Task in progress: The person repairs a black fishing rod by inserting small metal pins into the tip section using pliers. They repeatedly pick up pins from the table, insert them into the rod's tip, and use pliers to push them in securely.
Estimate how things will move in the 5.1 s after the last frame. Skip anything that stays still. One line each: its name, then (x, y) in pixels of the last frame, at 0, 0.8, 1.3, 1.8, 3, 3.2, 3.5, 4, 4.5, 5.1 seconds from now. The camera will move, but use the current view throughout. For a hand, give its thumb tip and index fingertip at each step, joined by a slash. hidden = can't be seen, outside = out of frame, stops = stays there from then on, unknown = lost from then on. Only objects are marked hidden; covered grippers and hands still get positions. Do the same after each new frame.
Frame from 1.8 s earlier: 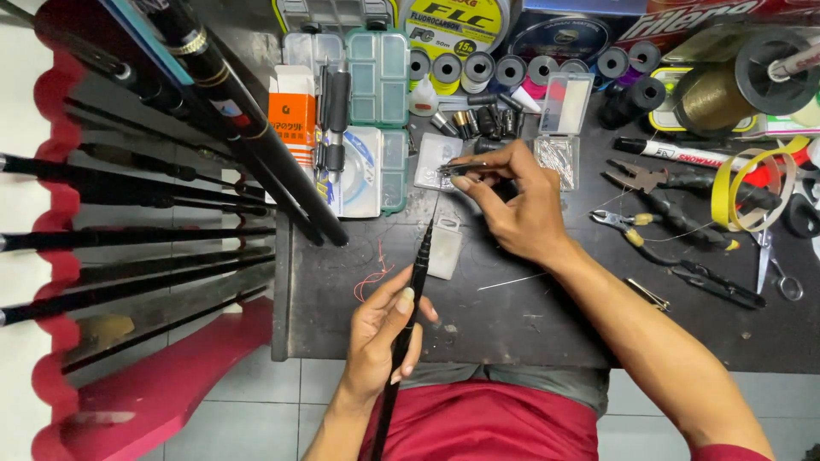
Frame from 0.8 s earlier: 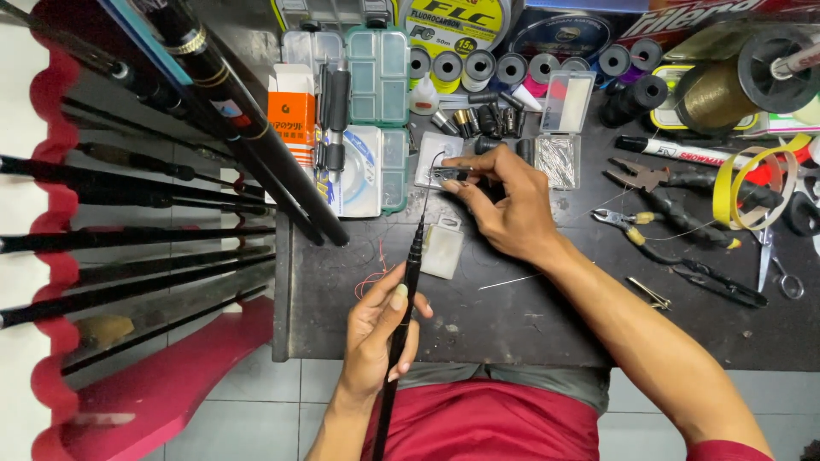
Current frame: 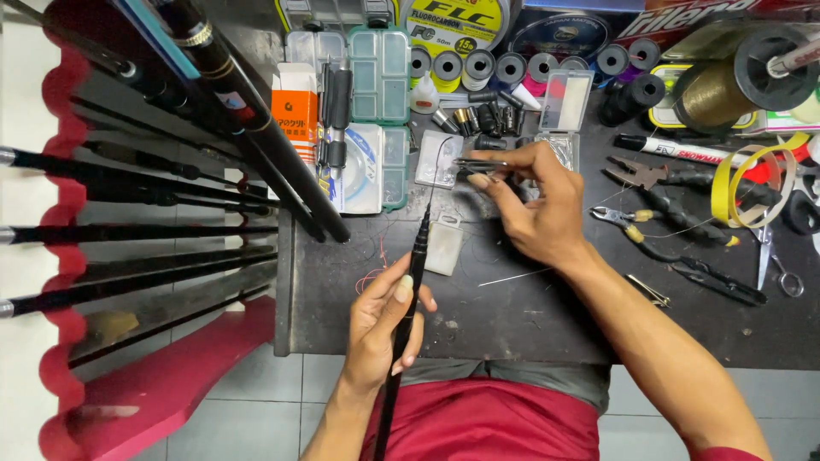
black telescopic fishing rod: (395, 371) (495, 324) (515, 299) (513, 302) (506, 309) (506, 311) (508, 310) (514, 335) (504, 354) (511, 345)
silver nail clipper: (482, 166) (672, 232) (685, 244) (687, 253) (687, 270) (689, 273) (685, 271) (714, 272) (680, 225) (660, 206)
left hand: (405, 289)/(418, 252) (549, 199)/(561, 162) (587, 171)/(591, 130) (590, 160)/(598, 140) (596, 163)/(605, 153) (596, 163)/(603, 153) (597, 162)/(607, 143) (610, 189)/(613, 161) (592, 208)/(595, 196) (591, 209)/(597, 192)
right hand: (477, 176)/(499, 167) (666, 238)/(710, 245) (679, 255)/(722, 262) (680, 263)/(723, 271) (684, 284)/(735, 294) (685, 285)/(733, 295) (686, 287)/(731, 296) (708, 284)/(759, 291) (674, 236)/(736, 241) (647, 223)/(707, 210)

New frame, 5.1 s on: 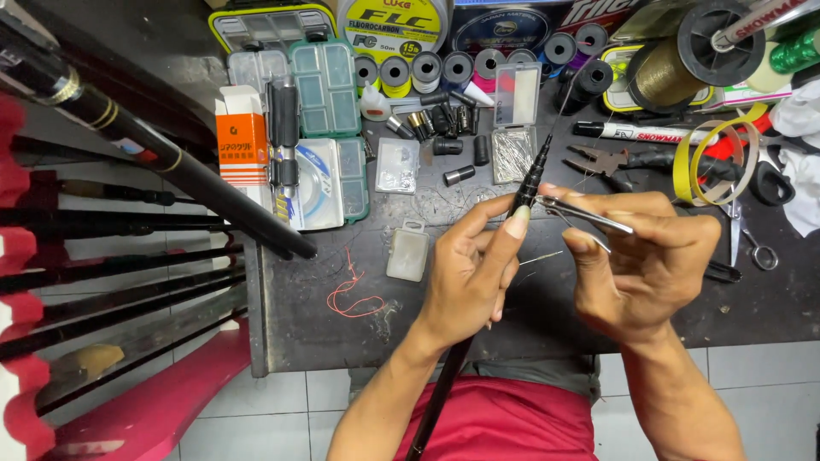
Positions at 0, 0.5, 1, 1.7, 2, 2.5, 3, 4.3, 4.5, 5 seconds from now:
black telescopic fishing rod: (455, 365) (454, 361) (454, 361) (455, 362) (455, 362) (455, 362) (457, 363) (461, 359) (462, 363) (448, 394)
silver nail clipper: (583, 216) (577, 218) (577, 219) (579, 221) (579, 221) (579, 222) (581, 223) (575, 276) (571, 290) (573, 274)
left hand: (521, 223)/(533, 200) (520, 223)/(531, 199) (520, 224)/(531, 200) (522, 223)/(534, 203) (521, 223)/(534, 203) (523, 223)/(536, 202) (525, 223)/(537, 205) (515, 219)/(548, 213) (515, 222)/(554, 219) (506, 260)/(548, 254)
right hand: (573, 234)/(626, 219) (567, 234)/(623, 217) (569, 236)/(626, 220) (569, 238)/(623, 221) (570, 238)/(622, 219) (570, 239)/(617, 221) (570, 239)/(617, 221) (570, 280)/(587, 249) (566, 285)/(577, 288) (569, 279)/(582, 274)

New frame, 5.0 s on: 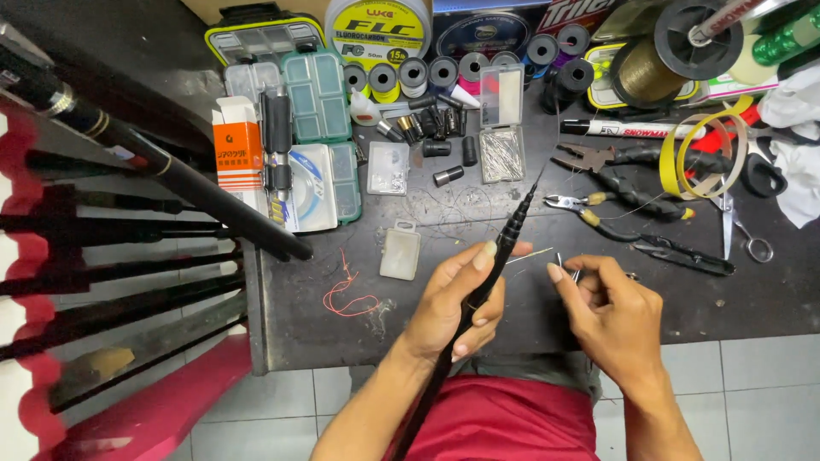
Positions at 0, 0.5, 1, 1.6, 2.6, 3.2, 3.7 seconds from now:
black telescopic fishing rod: (433, 387) (424, 425) (422, 430) (450, 377) (532, 336) (566, 371) (643, 399)
left hand: (487, 256)/(529, 250) (477, 302)/(523, 309) (478, 301)/(523, 304) (523, 214)/(556, 213) (444, 433)/(500, 442) (492, 449)/(549, 453) outside/(611, 456)
right hand: (556, 275)/(569, 271) (537, 298)/(542, 301) (542, 312)/(538, 318) (464, 361)/(431, 374) (562, 304)/(509, 332) (616, 329)/(538, 325) (757, 317)/(662, 324)

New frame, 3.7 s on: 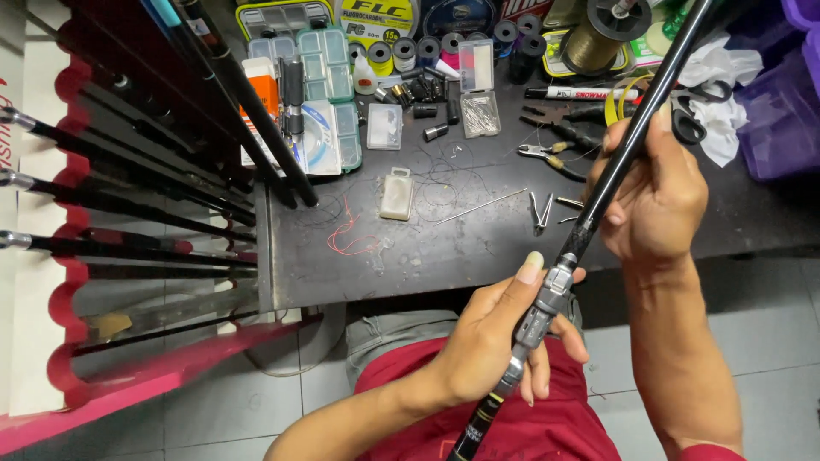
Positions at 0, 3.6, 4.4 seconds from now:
black telescopic fishing rod: (600, 199) (630, 221) (537, 233)
left hand: (531, 262)/(584, 274) (591, 295)/(609, 332) (440, 353)/(469, 320)

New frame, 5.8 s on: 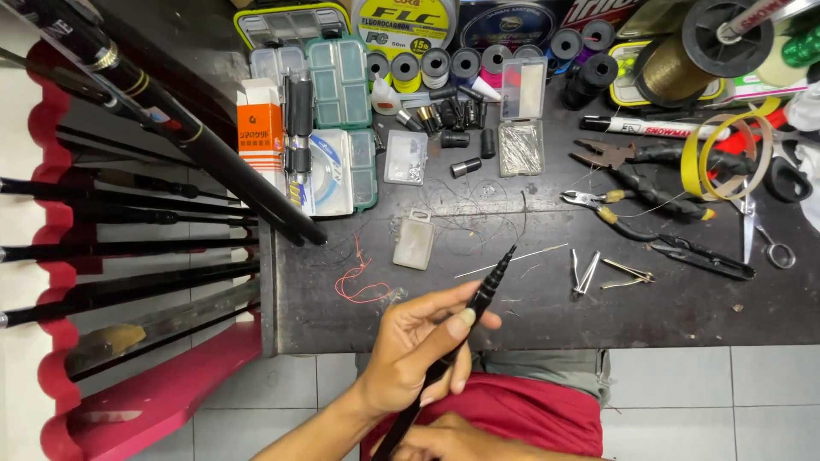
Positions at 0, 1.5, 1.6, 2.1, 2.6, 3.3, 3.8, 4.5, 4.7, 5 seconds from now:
black telescopic fishing rod: (401, 426) (410, 432) (409, 432) (432, 403) (428, 408) (444, 395) (449, 391) (430, 428) (423, 440) (435, 438)
left hand: (463, 323)/(482, 282) (463, 350)/(487, 314) (463, 349)/(486, 315) (460, 360)/(475, 317) (464, 359)/(472, 318) (468, 368)/(472, 327) (450, 430)/(453, 364) (472, 307)/(484, 290) (464, 314)/(491, 310) (460, 313)/(489, 295)
right hand: (407, 458)/(388, 449) (514, 313)/(486, 296) (503, 316)/(486, 311) (507, 296)/(484, 278) (489, 293)/(476, 294) (506, 270)/(494, 281) (505, 264)/(497, 281) (473, 317)/(453, 311) (471, 330)/(455, 326) (471, 319)/(455, 321)

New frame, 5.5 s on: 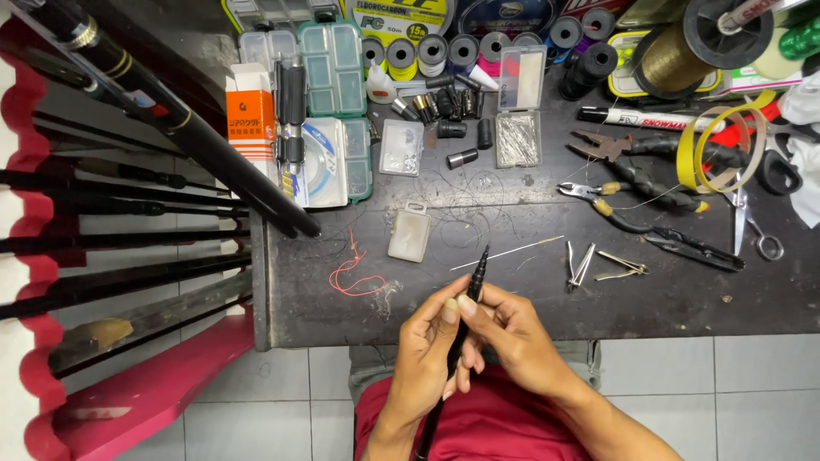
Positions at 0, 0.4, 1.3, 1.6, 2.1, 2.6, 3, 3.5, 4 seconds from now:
black telescopic fishing rod: (432, 423) (433, 419) (419, 409) (415, 397) (411, 391) (410, 392) (409, 395) (406, 395) (393, 397)
silver nail clipper: (578, 265) (578, 265) (555, 226) (510, 184) (504, 182) (502, 182) (501, 183) (503, 183) (453, 159)
left hand: (456, 312)/(470, 278) (466, 315)/(478, 293) (449, 298)/(470, 287) (444, 286)/(463, 277) (437, 278)/(459, 267) (437, 280)/(459, 271) (437, 283)/(459, 271) (433, 285)/(456, 273) (418, 285)/(441, 273)
right hand: (462, 308)/(446, 312) (565, 298)/(563, 285) (558, 215)/(556, 222) (516, 185)/(537, 154) (510, 189)/(534, 164) (500, 198)/(520, 183) (499, 197)/(519, 184) (503, 193)/(520, 184) (458, 165)/(474, 155)

